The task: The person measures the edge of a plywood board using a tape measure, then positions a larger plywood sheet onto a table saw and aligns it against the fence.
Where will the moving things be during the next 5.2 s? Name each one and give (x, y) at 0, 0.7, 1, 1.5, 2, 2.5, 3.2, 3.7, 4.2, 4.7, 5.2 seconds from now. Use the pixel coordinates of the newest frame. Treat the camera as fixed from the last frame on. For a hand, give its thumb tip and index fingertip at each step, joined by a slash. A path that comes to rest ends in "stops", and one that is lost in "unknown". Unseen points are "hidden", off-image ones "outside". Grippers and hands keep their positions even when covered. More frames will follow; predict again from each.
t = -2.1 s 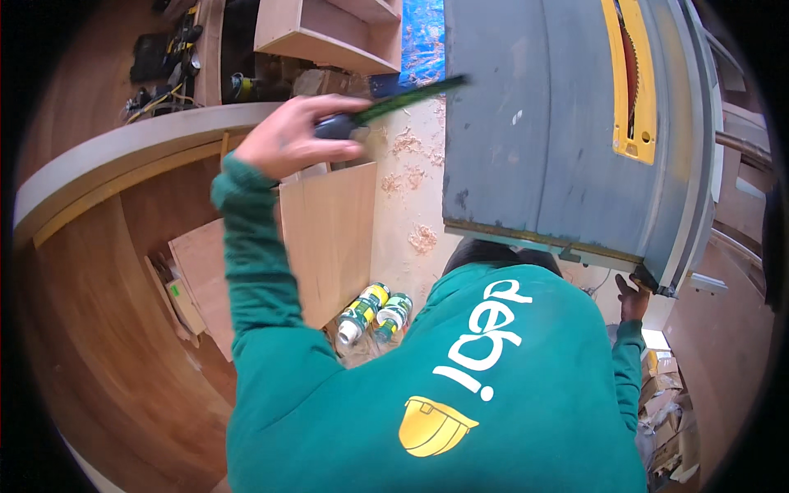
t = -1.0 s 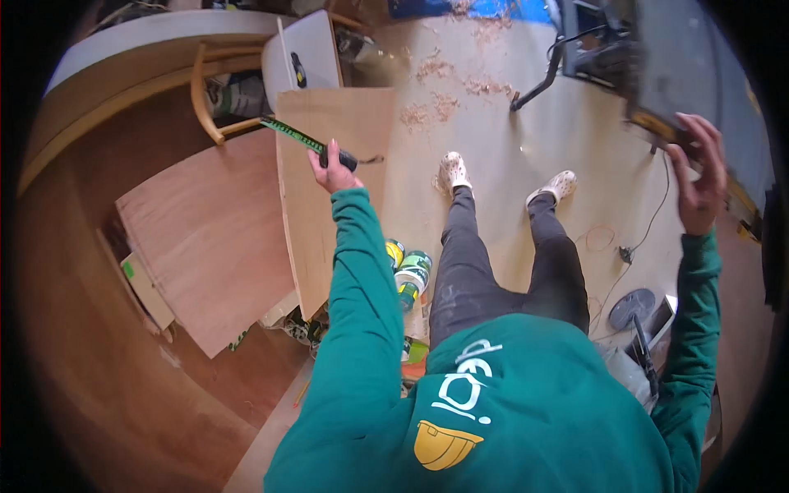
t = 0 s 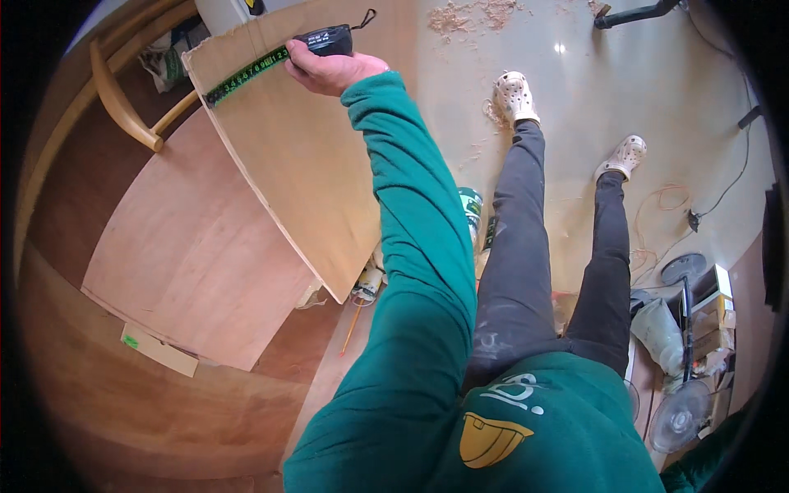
black tape measure with green blade: (324, 43) (322, 43) (316, 37) (320, 44) (320, 44) (321, 43) (320, 43) (322, 42) (372, 107) hidden hidden
left hand: (285, 50)/(284, 47) (268, 64)/(291, 47) (258, 57)/(277, 35) (262, 65)/(281, 42) (262, 62)/(290, 43) (263, 63)/(292, 46) (261, 63)/(289, 45) (260, 61)/(287, 44) (322, 97)/(348, 84) unknown

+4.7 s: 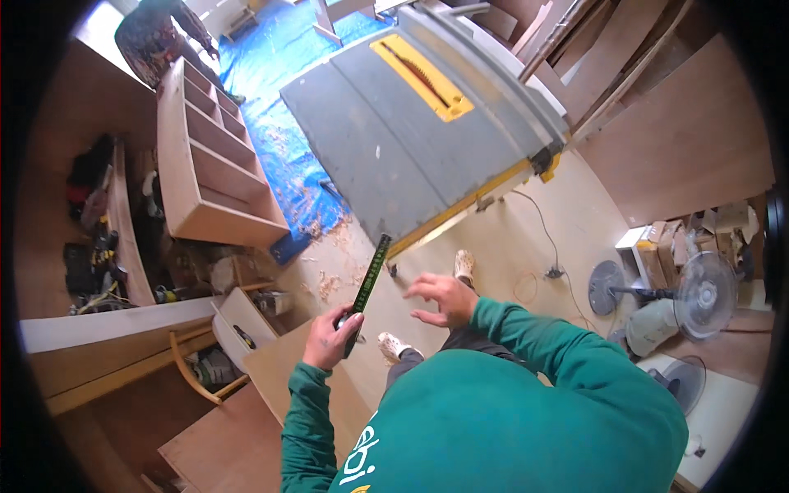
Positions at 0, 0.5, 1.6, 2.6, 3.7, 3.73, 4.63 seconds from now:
black tape measure with green blade: (348, 330) (373, 146) (387, 122) (389, 118) stops
left hand: (357, 317)/(357, 316) (395, 129)/(385, 139) (407, 106)/(401, 117) (412, 103)/(400, 115) stops
right hand: (419, 315)/(413, 299) (542, 212)/(547, 203) (533, 205)/(540, 189) (533, 200)/(531, 195) (531, 202)/(530, 185) (531, 202)/(530, 186) (534, 205)/(533, 194)

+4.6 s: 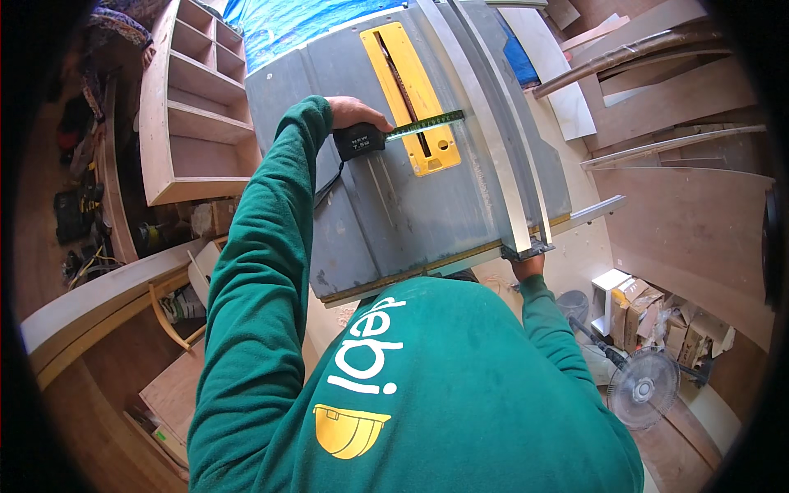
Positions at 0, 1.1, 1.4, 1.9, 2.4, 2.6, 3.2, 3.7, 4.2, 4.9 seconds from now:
black tape measure with green blade: (360, 141) (359, 141) (358, 142) (356, 143) (357, 142) (358, 142) (360, 143) (353, 149) (333, 225) (394, 344)
left hand: (389, 131)/(378, 132) (387, 130)/(375, 133) (386, 131)/(376, 133) (385, 132)/(376, 133) (385, 131)/(373, 133) (386, 130)/(377, 133) (388, 132)/(375, 137) (381, 144)/(374, 141) (352, 217)/(348, 205) (410, 337)/(402, 320)
right hand: (507, 251)/(511, 239) (505, 250)/(509, 235) (504, 247)/(509, 233) (506, 249)/(509, 237) (506, 250)/(508, 240) (506, 248)/(509, 237) (518, 261)/(523, 244) (535, 195)/(526, 186) (508, 170)/(525, 159) (458, 289)/(448, 276)

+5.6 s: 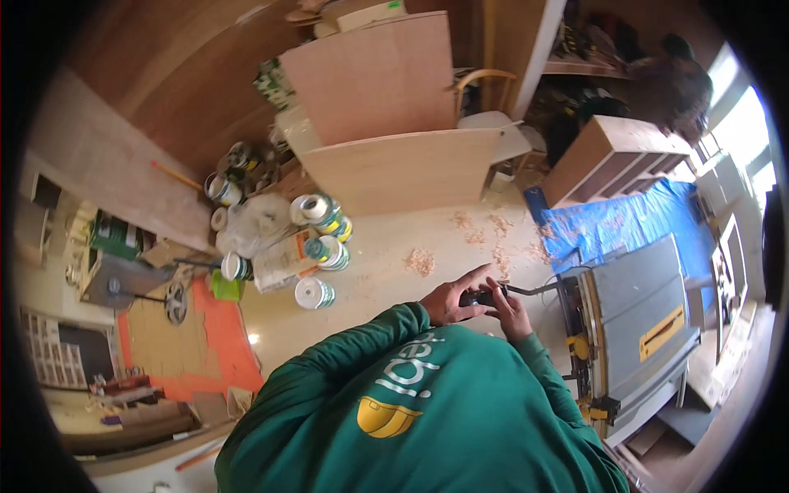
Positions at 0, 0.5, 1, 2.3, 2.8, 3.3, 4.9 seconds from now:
black tape measure with green blade: (476, 298) (530, 318) (502, 417) (484, 402) (479, 399) hidden hidden
left hand: (483, 311)/(484, 264) (545, 305)/(546, 280) (473, 396)/(475, 383) (481, 391)/(483, 382) (482, 392)/(484, 385) (494, 391)/(499, 383) (144, 189)/(112, 160)
right hand: (498, 292)/(489, 283) (533, 314)/(526, 298) (500, 405)/(504, 410) (495, 403)/(494, 394) (492, 393)/(477, 393) (498, 400)/(486, 403) (446, 245)/(447, 233)

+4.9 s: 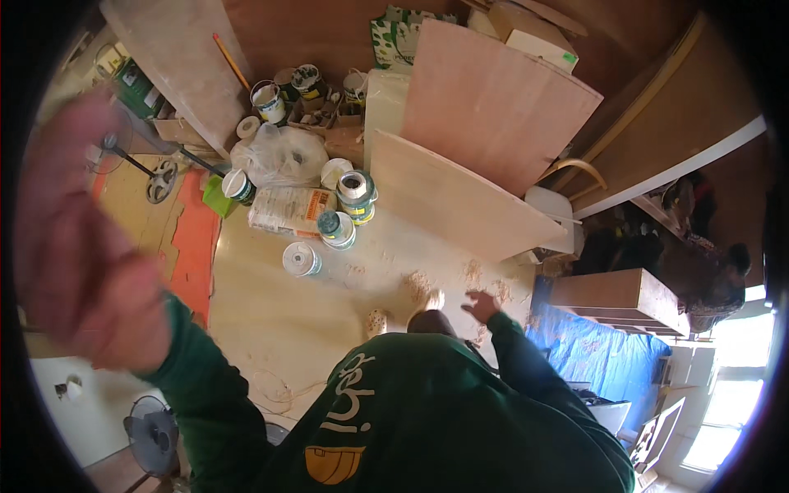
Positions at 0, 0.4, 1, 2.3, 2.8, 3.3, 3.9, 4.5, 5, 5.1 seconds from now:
large light plywood sheet: (456, 201) (448, 212) (438, 230) (662, 384) (586, 492) (623, 408) (468, 388) (455, 394) (452, 398) (453, 401)
left hand: (158, 254)/(76, 145) (413, 63)/outside (315, 262)/(310, 251) unknown
right hand: (460, 308)/(466, 296) (477, 210)/(488, 189) (468, 215)/(467, 217) unknown

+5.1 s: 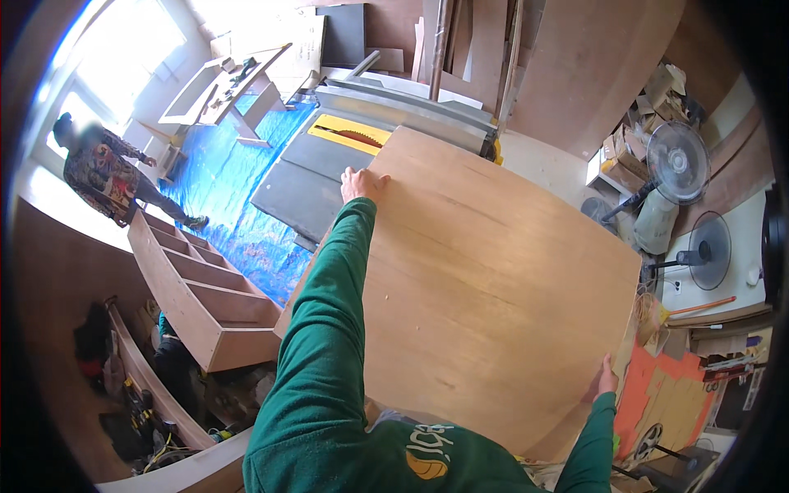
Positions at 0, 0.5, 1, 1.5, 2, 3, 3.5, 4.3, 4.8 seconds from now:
large light plywood sheet: (475, 286) (475, 281) (474, 282) (470, 280) (493, 305) (495, 305) (501, 294) stops
left hand: (387, 178)/(366, 178) (388, 178)/(368, 177) (391, 178)/(368, 173) (367, 271)/(338, 245) (424, 419)/(424, 409) (505, 435)/(488, 434) (493, 446)/(473, 453) stops
right hand: (609, 353)/(599, 367) (610, 352)/(599, 366) (600, 356)/(605, 364) (599, 352)/(600, 356) (590, 348)/(585, 351) (626, 284)/(608, 291) (614, 269)/(611, 274) (620, 271)/(620, 280) (620, 272)/(622, 279)

